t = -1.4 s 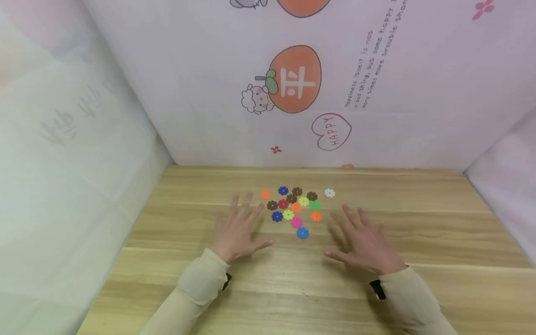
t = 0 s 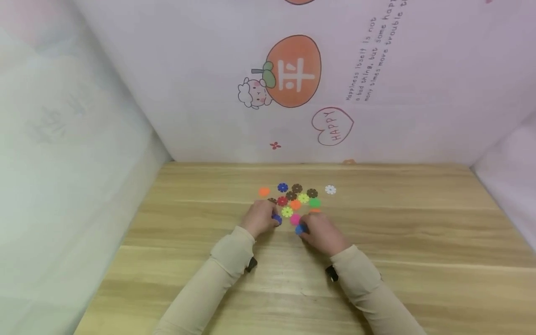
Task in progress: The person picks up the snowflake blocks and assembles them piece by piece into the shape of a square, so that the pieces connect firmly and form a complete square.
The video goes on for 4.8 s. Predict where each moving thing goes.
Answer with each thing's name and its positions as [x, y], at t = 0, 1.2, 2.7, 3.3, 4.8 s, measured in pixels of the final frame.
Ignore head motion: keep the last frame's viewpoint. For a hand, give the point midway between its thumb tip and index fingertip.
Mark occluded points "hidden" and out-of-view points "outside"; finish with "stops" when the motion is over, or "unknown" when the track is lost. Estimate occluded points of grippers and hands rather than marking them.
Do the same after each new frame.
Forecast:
light blue snowflake block: [300, 229] [292, 212] [287, 215] stops
left hand: [284, 222] [288, 211] [283, 214] [279, 212] [278, 212]
right hand: [304, 232] [301, 215] [303, 215] [310, 217] [302, 224]

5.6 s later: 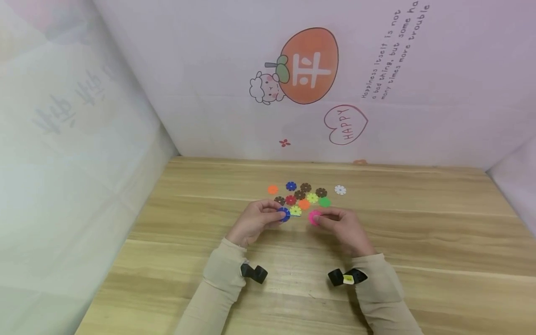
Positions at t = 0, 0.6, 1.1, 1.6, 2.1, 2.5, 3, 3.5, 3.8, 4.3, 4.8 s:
dark blue snowflake block: [284, 214] [286, 216] [285, 216] [286, 218] [287, 223] [285, 230] [285, 247] [285, 243] stops
light blue snowflake block: [295, 215] [297, 217] [297, 218] [296, 220] [296, 224] [294, 227] [290, 238] [287, 233] stops
pink snowflake block: [315, 218] [309, 219] [310, 220] [307, 222] [306, 223] [304, 224] [296, 228] [290, 223] stops
left hand: [288, 214] [290, 214] [290, 214] [291, 216] [292, 221] [294, 223] [301, 228] [294, 221] stops
right hand: [319, 217] [314, 218] [315, 218] [311, 220] [309, 221] [309, 225] [306, 225] [336, 214] [338, 216] [332, 213] [327, 213]

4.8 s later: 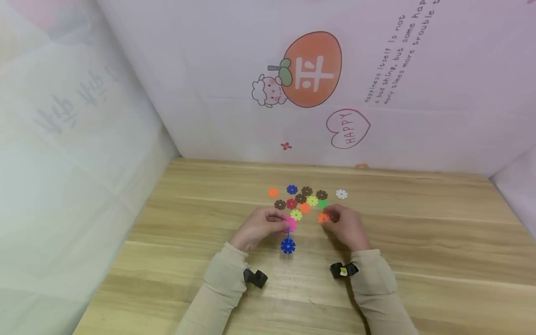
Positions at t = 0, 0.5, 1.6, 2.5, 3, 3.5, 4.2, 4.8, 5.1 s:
dark blue snowflake block: [288, 246] [288, 246] [289, 250] [284, 252] [287, 254] [292, 261] [292, 256] stops
light blue snowflake block: [288, 234] [289, 235] [293, 240] [290, 243] [292, 244] [295, 251] [293, 247] stops
pink snowflake block: [291, 225] [292, 225] [298, 229] [298, 235] [298, 234] [295, 241] [293, 237] stops
orange snowflake block: [323, 219] [319, 221] [306, 220] [303, 225] [300, 223] [297, 227] [294, 225] stops
left hand: [295, 224] [296, 225] [302, 228] [303, 232] [303, 229] [305, 228] [301, 226] stops
right hand: [328, 217] [323, 219] [310, 220] [306, 227] [305, 223] [303, 225] [342, 213] [329, 204] [328, 203]

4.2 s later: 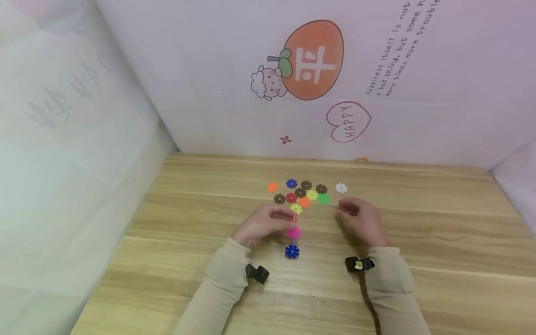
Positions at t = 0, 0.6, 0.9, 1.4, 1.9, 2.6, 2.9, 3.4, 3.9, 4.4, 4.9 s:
green snowflake block: [323, 198] [322, 198] [321, 198] [321, 205] [316, 205] [300, 210] [298, 212] [296, 216] stops
right hand: [343, 208] [329, 198] [328, 198] [327, 206] [321, 202] [308, 210] [305, 212] [301, 218] [301, 216] [308, 213] [318, 213]

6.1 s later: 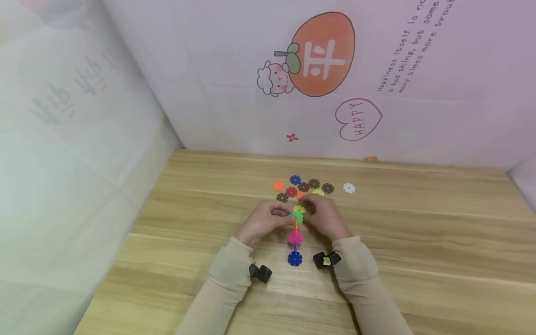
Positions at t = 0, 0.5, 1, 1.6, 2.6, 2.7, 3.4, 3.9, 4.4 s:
yellow snowflake block: [300, 209] [304, 214] [311, 217] [310, 217] [302, 222] stops
right hand: [306, 209] [305, 215] [315, 217] [314, 219] [308, 224] [307, 225] [328, 216] [363, 199] [360, 190]

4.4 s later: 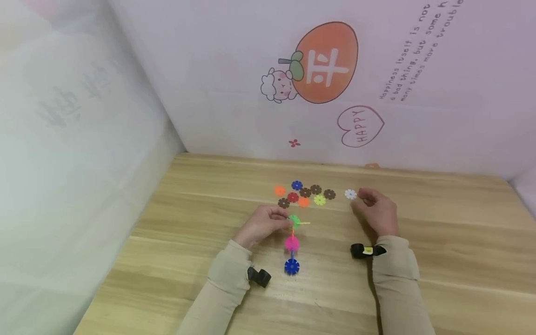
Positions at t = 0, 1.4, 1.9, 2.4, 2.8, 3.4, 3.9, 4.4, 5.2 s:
white snowflake block: [350, 194] [350, 216] [341, 220] [324, 222] [316, 225] [313, 225] stops
right hand: [362, 195] [354, 212] [347, 218] [330, 221] [322, 224] [320, 225] [331, 217] [342, 205] [325, 198]

